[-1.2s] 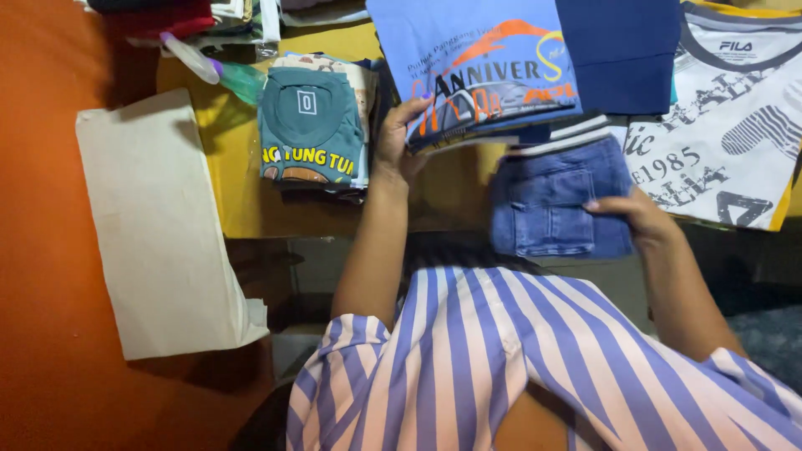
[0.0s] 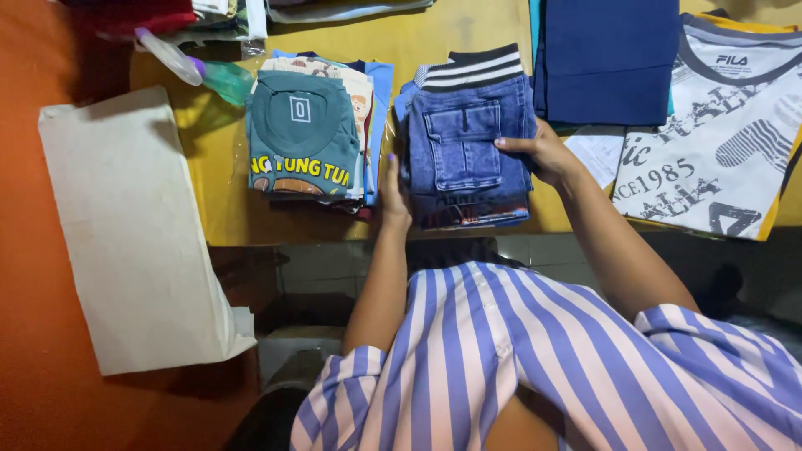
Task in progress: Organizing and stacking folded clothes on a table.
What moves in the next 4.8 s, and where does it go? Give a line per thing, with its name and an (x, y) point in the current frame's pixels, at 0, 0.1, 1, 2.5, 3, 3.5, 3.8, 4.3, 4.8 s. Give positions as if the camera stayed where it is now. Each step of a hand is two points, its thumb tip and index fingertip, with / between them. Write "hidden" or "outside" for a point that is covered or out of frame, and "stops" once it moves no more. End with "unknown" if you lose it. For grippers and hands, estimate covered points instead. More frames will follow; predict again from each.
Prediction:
folded denim shorts with striped waistband: (470, 132) (471, 128) (457, 140) (603, 80) (599, 67) (540, 98) (540, 98) (540, 98) hidden
stack of folded shirts topped by a light blue anniversary T-shirt: (466, 210) (471, 210) (471, 210) (471, 210) (471, 210) (436, 177) (437, 186) (432, 128) (561, 92)
left hand: (405, 160)/(407, 146) (389, 146)/(403, 139) (421, 166)/(420, 153) (518, 103)/(509, 82) (545, 109)/(536, 65) (416, 204)/(384, 190) (417, 200)/(420, 195) (394, 163)/(405, 146) (514, 126)/(494, 102)
right hand: (497, 146)/(495, 120) (495, 141)/(496, 115) (560, 122)/(552, 134) (610, 125)/(624, 107) (561, 129)/(581, 89) (483, 195)/(490, 198) (480, 196)/(478, 195) (501, 152)/(507, 103) (591, 127)/(601, 109)

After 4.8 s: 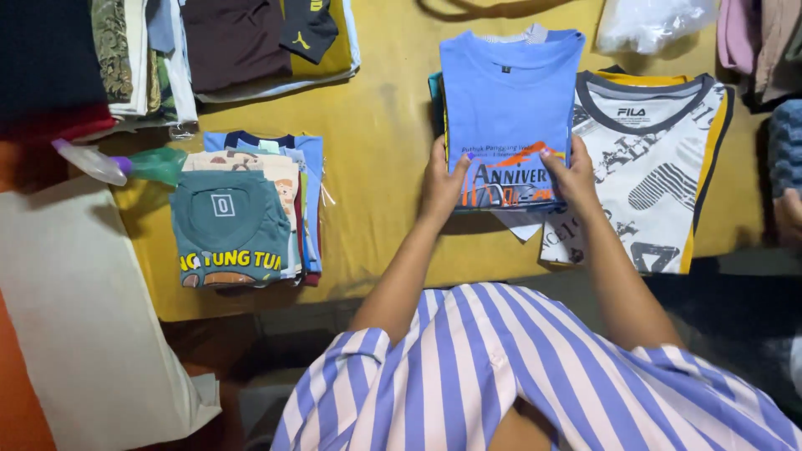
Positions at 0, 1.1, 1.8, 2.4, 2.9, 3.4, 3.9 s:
stack of folded shirts topped by a light blue anniversary T-shirt: (508, 123) (516, 137) (516, 137) (516, 137) (516, 137) hidden hidden
stack of folded clothes topped by a teal Tung Tung T-shirt: (241, 219) (241, 219) (241, 219) (305, 223) (303, 203) (488, 188) (586, 165)
left hand: (468, 155)/(448, 131) (442, 204)/(430, 172) (298, 211)/(296, 205) (306, 184)/(314, 171) (308, 189)/(314, 171) (425, 170)/(448, 153) (499, 174)/(482, 149)
right hand: (542, 150)/(552, 132) (486, 196)/(480, 185) (410, 199)/(392, 207) (381, 194)/(366, 199) (374, 173)/(366, 169) (584, 157)/(561, 142) (637, 165)/(611, 163)

